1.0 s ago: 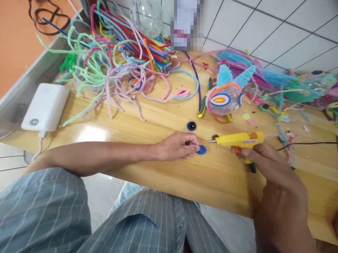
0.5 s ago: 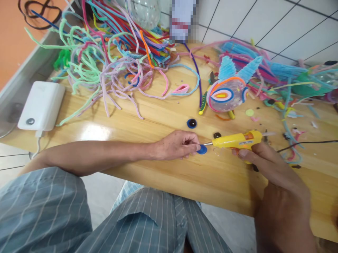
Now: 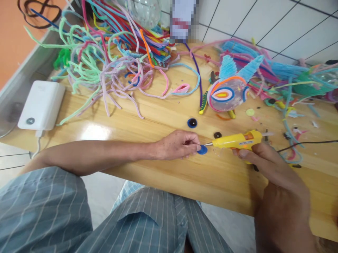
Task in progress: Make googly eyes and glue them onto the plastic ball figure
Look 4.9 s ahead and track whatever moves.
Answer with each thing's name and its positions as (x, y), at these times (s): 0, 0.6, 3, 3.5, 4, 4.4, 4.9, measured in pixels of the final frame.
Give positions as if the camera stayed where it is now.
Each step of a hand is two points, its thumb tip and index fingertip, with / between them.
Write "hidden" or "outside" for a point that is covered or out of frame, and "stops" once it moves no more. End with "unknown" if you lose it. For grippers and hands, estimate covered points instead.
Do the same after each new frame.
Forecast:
yellow hot glue gun: (240, 141) (241, 142) outside outside (337, 177) stops
blue felt disc: (202, 150) (202, 150) (202, 149) (204, 150) (202, 149) (203, 145) (202, 143)
right hand: (236, 150)/(233, 150) (236, 151)/(235, 151) outside unknown

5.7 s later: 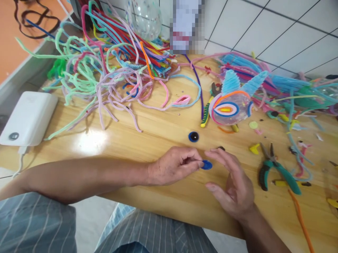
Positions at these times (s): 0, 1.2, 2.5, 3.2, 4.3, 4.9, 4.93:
right hand: (205, 181)/(218, 148) (201, 185)/(217, 154) (221, 173)/(224, 163) (208, 167)/(208, 161) (208, 186)/(212, 193) (224, 173)/(225, 171) (228, 175)/(229, 176)

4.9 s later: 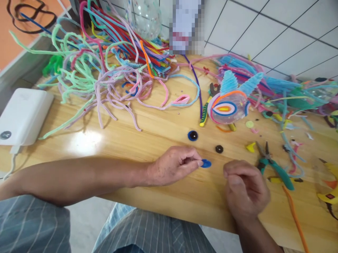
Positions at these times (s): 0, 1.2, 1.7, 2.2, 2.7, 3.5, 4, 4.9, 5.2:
black plastic eye: (219, 149) (219, 149) (220, 147) (223, 148) (227, 151) stops
right hand: (228, 172)/(228, 173) (242, 153)/(238, 160) (222, 148)/(222, 144) (214, 165)/(212, 154) (208, 165)/(206, 159) (209, 168)/(211, 163) (208, 163)/(209, 166) (210, 163)/(211, 167) (210, 163)/(211, 160)

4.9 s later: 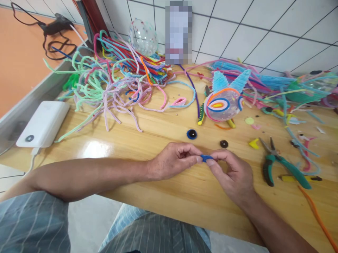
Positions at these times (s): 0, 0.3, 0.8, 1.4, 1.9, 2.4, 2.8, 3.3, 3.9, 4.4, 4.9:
blue felt disc: (206, 158) (207, 157) (205, 158) (204, 159) (204, 159) (205, 151) (206, 154) (207, 156) stops
left hand: (203, 160)/(202, 162) (204, 160)/(201, 162) (201, 158)/(199, 162) (201, 159)/(198, 164) (202, 160)/(199, 164) (203, 152)/(196, 155) (207, 157)/(197, 159) (203, 160)/(197, 163) (200, 162)/(196, 164) stops
right hand: (210, 159)/(210, 162) (210, 159)/(210, 156) (209, 159)/(210, 158) (209, 159)/(208, 159) (207, 159)/(207, 158) (211, 154)/(210, 151) (205, 156)/(212, 152) (205, 158)/(210, 152) (205, 159)/(206, 152) (204, 159)/(207, 153) (203, 160)/(209, 157)

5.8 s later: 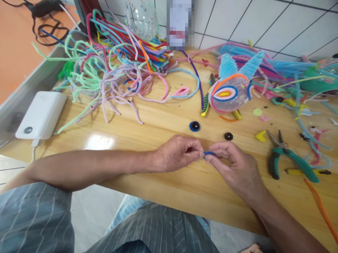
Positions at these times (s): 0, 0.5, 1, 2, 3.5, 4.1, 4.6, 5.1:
left hand: (202, 155)/(199, 159) (200, 155)/(199, 161) (201, 157)/(199, 161) (207, 150)/(201, 152) (211, 152)/(200, 152) (208, 155)/(200, 156) stops
right hand: (207, 154)/(209, 151) (208, 155)/(208, 150) (207, 155)/(206, 150) (211, 151)/(216, 148) (210, 149)/(210, 148) (206, 153)/(207, 155) (208, 151)/(208, 154) (209, 150)/(208, 152)

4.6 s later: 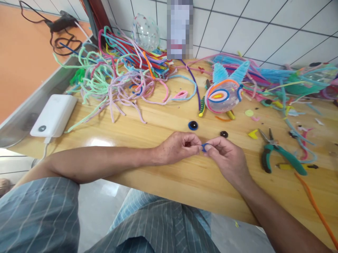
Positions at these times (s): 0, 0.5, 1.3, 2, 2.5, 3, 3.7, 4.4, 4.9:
right hand: (206, 146)/(206, 149) (206, 146)/(206, 148) (204, 147)/(205, 150) (204, 146)/(204, 150) (203, 146)/(204, 153) (205, 145)/(206, 145) (208, 145)/(207, 143) (212, 151)/(209, 146) (210, 152)/(208, 146)

